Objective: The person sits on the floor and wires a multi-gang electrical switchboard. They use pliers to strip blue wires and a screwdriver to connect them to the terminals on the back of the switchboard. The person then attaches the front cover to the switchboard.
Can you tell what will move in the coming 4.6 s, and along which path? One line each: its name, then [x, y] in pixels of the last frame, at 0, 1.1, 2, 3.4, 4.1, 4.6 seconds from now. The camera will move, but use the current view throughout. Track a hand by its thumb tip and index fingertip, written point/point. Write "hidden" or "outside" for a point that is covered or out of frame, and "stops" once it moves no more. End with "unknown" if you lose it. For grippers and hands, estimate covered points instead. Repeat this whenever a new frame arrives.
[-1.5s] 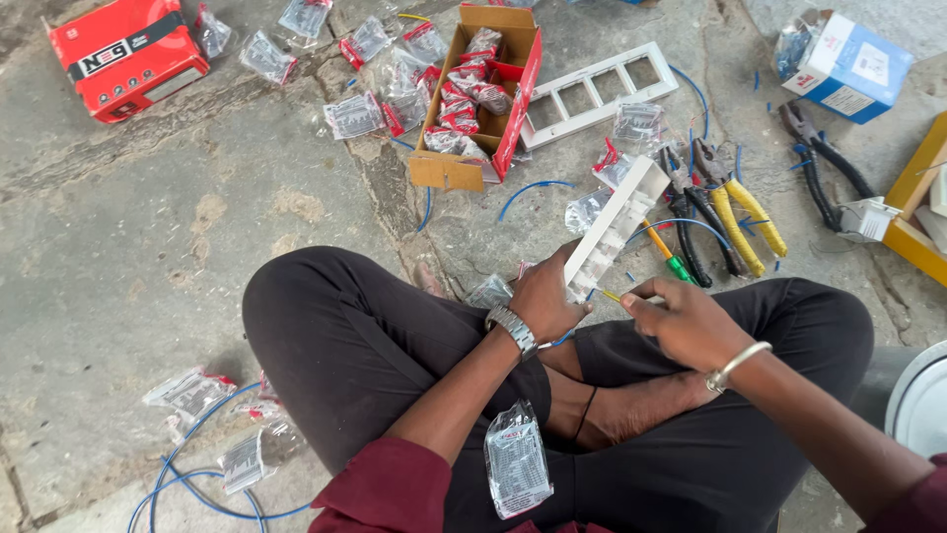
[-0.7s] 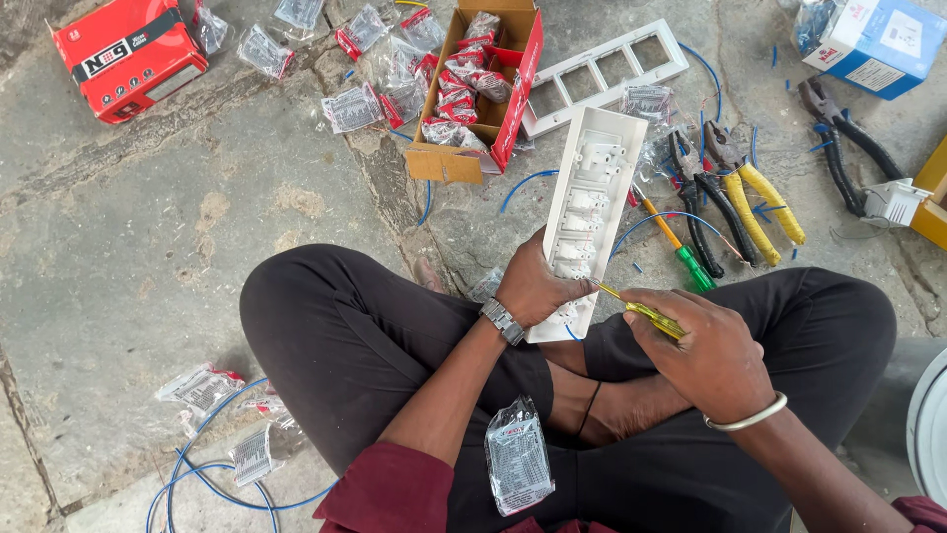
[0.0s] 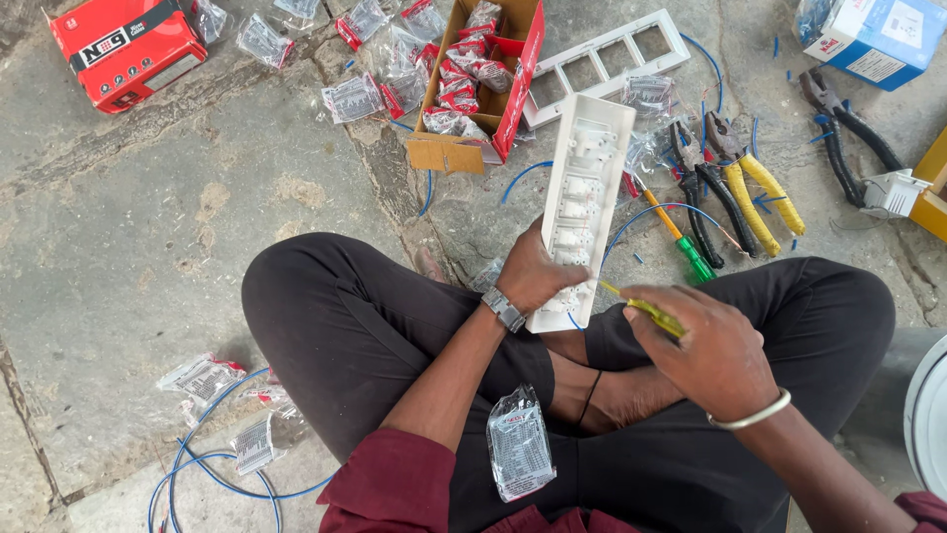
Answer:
small yellow screwdriver: [647, 309] [622, 307] [617, 309] [616, 297] stops
left hand: [587, 274]/[577, 226] [582, 275]/[580, 221] [566, 227]/[590, 221] [557, 219]/[570, 204] stops
right hand: [634, 322]/[630, 299] [628, 331]/[631, 281] [617, 326]/[658, 318] [615, 309]/[655, 299] [618, 308]/[640, 297] [613, 320]/[633, 299]

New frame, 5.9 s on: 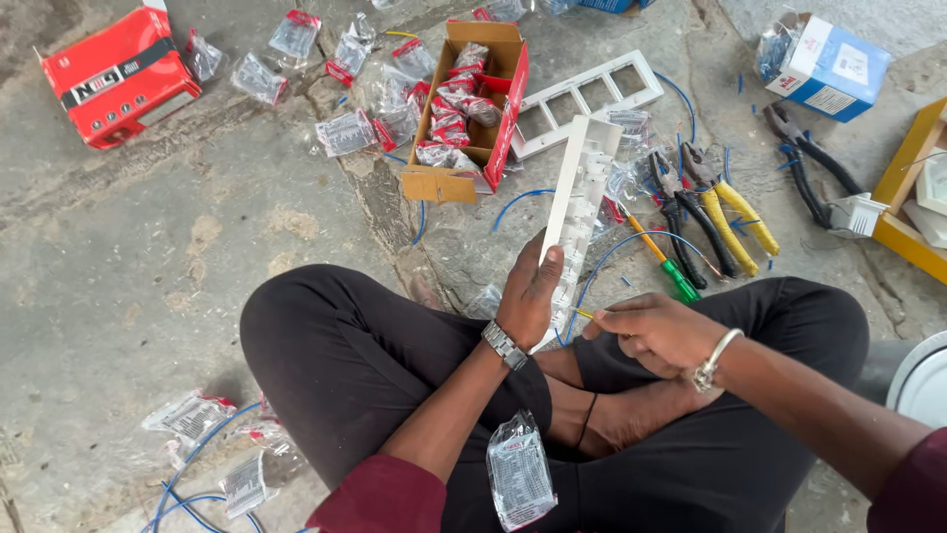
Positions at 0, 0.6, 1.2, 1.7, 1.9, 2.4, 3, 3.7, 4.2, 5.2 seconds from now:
white multi-gang switchboard: [577, 230] [532, 180] [445, 198] [419, 171] [428, 170] [452, 172] [475, 195] [466, 196] [539, 236] [561, 242]
small yellow screwdriver: [587, 315] [587, 288] [587, 258] stops
black-handled pliers: [678, 210] [678, 210] [667, 208] [757, 208] [659, 271] [586, 274] [579, 267] [633, 205] [691, 191] [691, 191]
short blue wire with stripped end: [633, 237] [606, 259] [601, 243] [622, 210] [616, 187] [622, 167] [609, 161] [592, 171] [592, 171] [580, 194]
left hand: [557, 250]/[561, 224] [536, 240]/[503, 203] [455, 226]/[445, 206] [461, 201]/[434, 178] [465, 201]/[432, 175] [487, 205]/[453, 178] [511, 220]/[480, 194] [481, 214]/[456, 191] [500, 214]/[515, 209] [532, 235]/[533, 228]
right hand: [599, 319]/[593, 336] [617, 275]/[612, 282] [648, 243]/[699, 220] [738, 224]/[722, 202] [646, 308]/[606, 261] [575, 340]/[534, 289] [547, 329]/[531, 293] [602, 257]/[627, 232] [609, 218]/[610, 199] [565, 236]/[566, 211]

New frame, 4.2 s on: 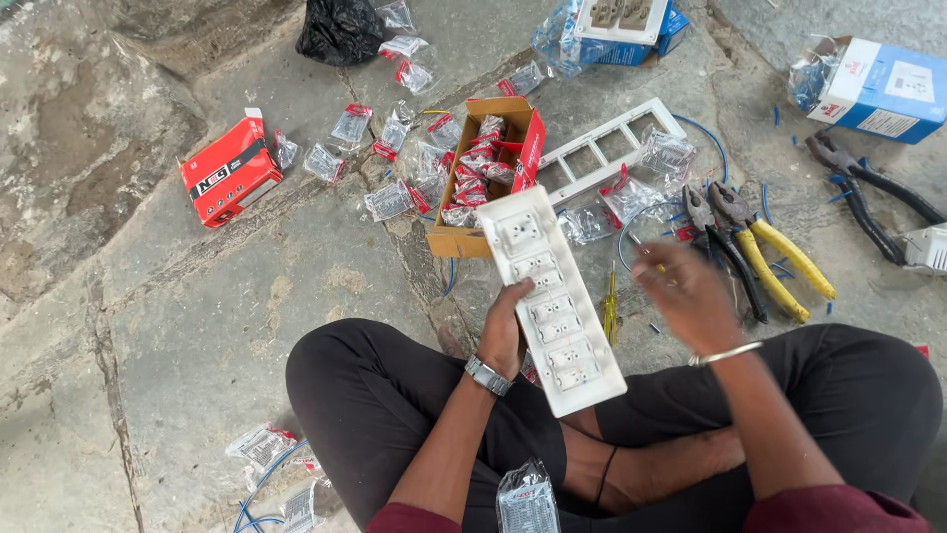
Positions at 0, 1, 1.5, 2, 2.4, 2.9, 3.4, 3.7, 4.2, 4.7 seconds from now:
white multi-gang switchboard: [550, 301] [560, 308] [548, 289] [563, 307] [529, 305] stops
black-handled pliers: [716, 244] [716, 244] [716, 244] [716, 244] [716, 244] [716, 244] [689, 277] [739, 235] [698, 267] [607, 292]
short blue wire with stripped end: [624, 230] [620, 250] [618, 260] [646, 227] [668, 260] [611, 277] [591, 304] [601, 325] [598, 321] [598, 318]
left hand: [525, 281]/[546, 273] [559, 297]/[566, 290] [552, 272]/[550, 272] [563, 290]/[552, 279] [622, 317]/[621, 258] [560, 251]/[573, 254] [565, 260]/[583, 255] [563, 254]/[575, 252] [567, 249]/[582, 259] [567, 247]/[575, 250]
right hand: [638, 275]/[642, 254] [579, 299]/[576, 275] [681, 262]/[688, 247] [661, 290]/[663, 284] [643, 306]/[646, 291] [696, 304]/[728, 260] [712, 303]/[751, 265] [798, 262]/[761, 238] [721, 300]/[711, 272] [649, 349]/[618, 316]

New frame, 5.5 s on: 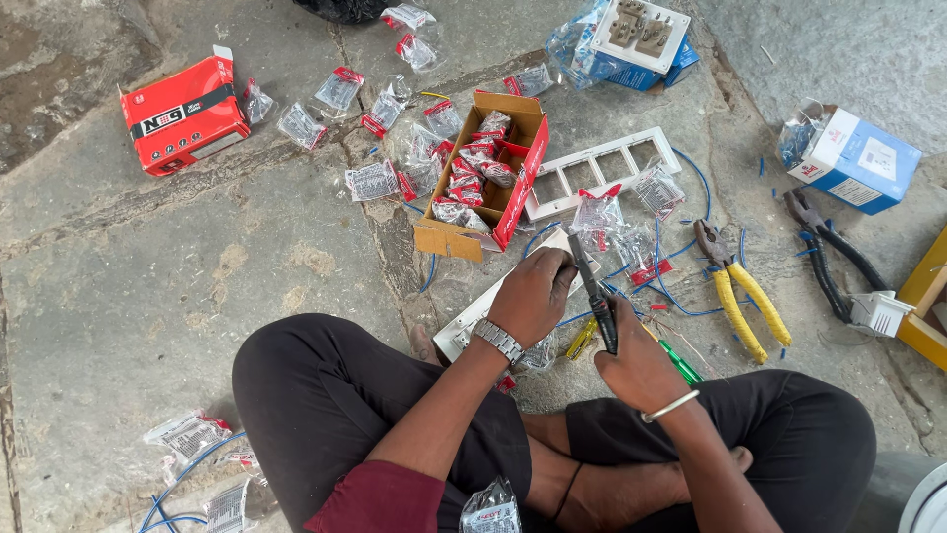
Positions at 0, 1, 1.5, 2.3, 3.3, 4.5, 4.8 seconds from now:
black-handled pliers: [595, 293] [602, 293] [662, 277] [706, 266] stops
short blue wire with stripped end: [651, 306] [648, 301] [619, 307] [566, 387] outside outside outside
left hand: [572, 272]/[566, 268] [618, 336]/[573, 305] [628, 313]/[601, 316] [600, 281]/[600, 300] outside [509, 451]/[509, 447] [500, 457]/[512, 446]
right hand: [606, 357]/[620, 299] [606, 331]/[608, 302] [653, 300]/[646, 290] [625, 297]/[634, 267] outside [543, 456]/[540, 445] [535, 431]/[528, 427]

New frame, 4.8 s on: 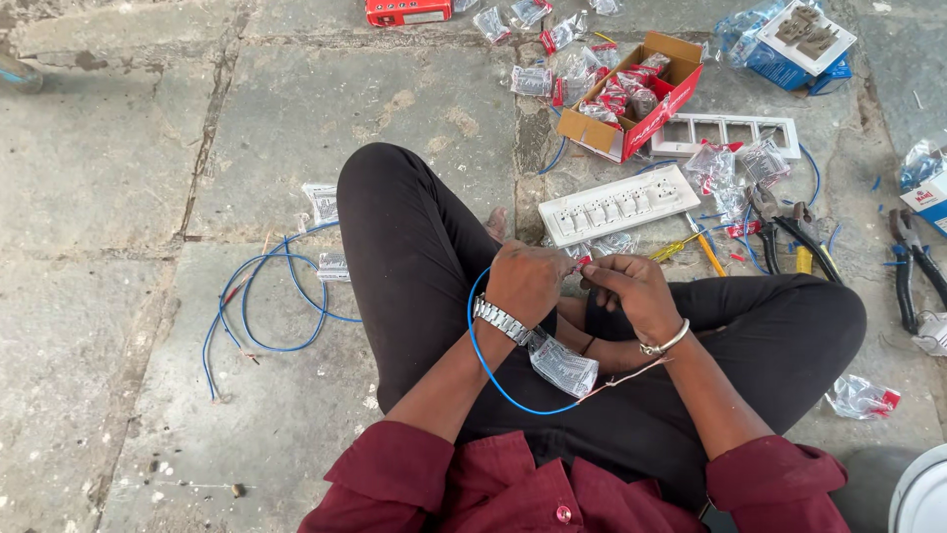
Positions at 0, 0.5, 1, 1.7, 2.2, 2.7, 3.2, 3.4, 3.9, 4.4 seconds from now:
white multi-gang switchboard: [618, 206] [618, 206] [618, 206] [618, 206] [618, 206] [618, 206] [618, 206] [618, 213] [612, 206] [606, 292]
short blue wire with stripped end: [499, 388] [504, 380] [515, 376] [514, 379] [514, 381] [508, 369] [430, 299] [447, 275] [425, 289] [417, 283]
left hand: [560, 269]/[570, 269] [561, 271]/[567, 260] [564, 265]/[565, 255] [567, 266]/[568, 254] [566, 270]/[568, 257] [575, 270]/[566, 242] [589, 273]/[587, 259] [573, 271]/[575, 267] [553, 257]/[557, 257] [538, 241]/[543, 245]
right hand: [590, 270]/[584, 274] [577, 282]/[577, 271] [575, 269]/[594, 256] [581, 261]/[589, 252] [578, 264]/[584, 259] [578, 258]/[575, 255] [607, 243]/[600, 249] [628, 213]/[633, 227] [657, 194]/[679, 191] [622, 227]/[627, 205]

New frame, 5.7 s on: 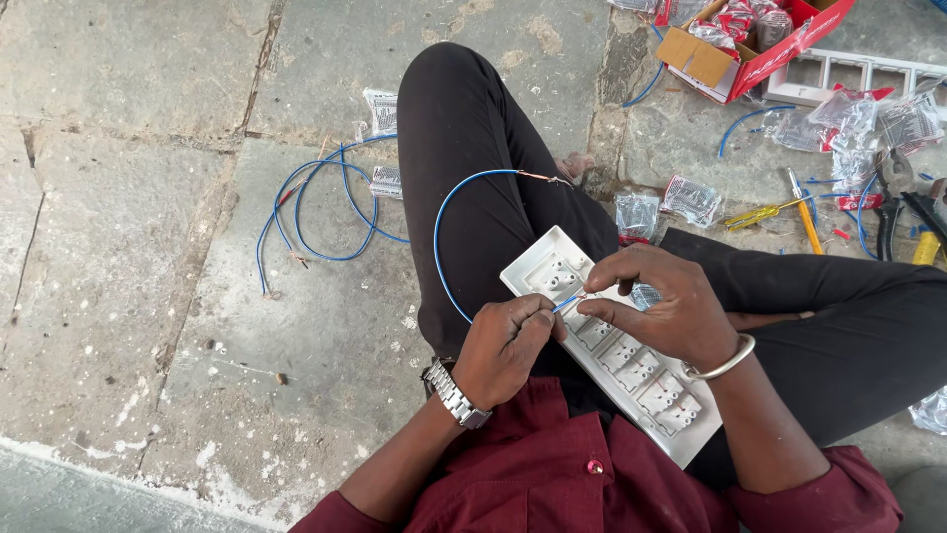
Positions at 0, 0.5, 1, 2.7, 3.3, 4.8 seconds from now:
white multi-gang switchboard: [614, 346] [614, 346] [614, 346] [476, 309] [484, 346] [485, 360]
small yellow screwdriver: [761, 215] [761, 215] [761, 215] [730, 224] [779, 187] [595, 364]
short blue wire with stripped end: [440, 222] [439, 225] [450, 223] [403, 175] [411, 197] [438, 228]
left hand: [543, 315]/[554, 338] [547, 315]/[560, 342] [552, 319]/[561, 343] [495, 266]/[499, 262] [499, 317]/[513, 296] [525, 368]/[528, 351]
right hand: [584, 310]/[596, 282] [582, 307]/[591, 288] [584, 309]/[591, 295] [735, 240]/[740, 235] [775, 209]/[813, 196] [597, 383]/[623, 366]

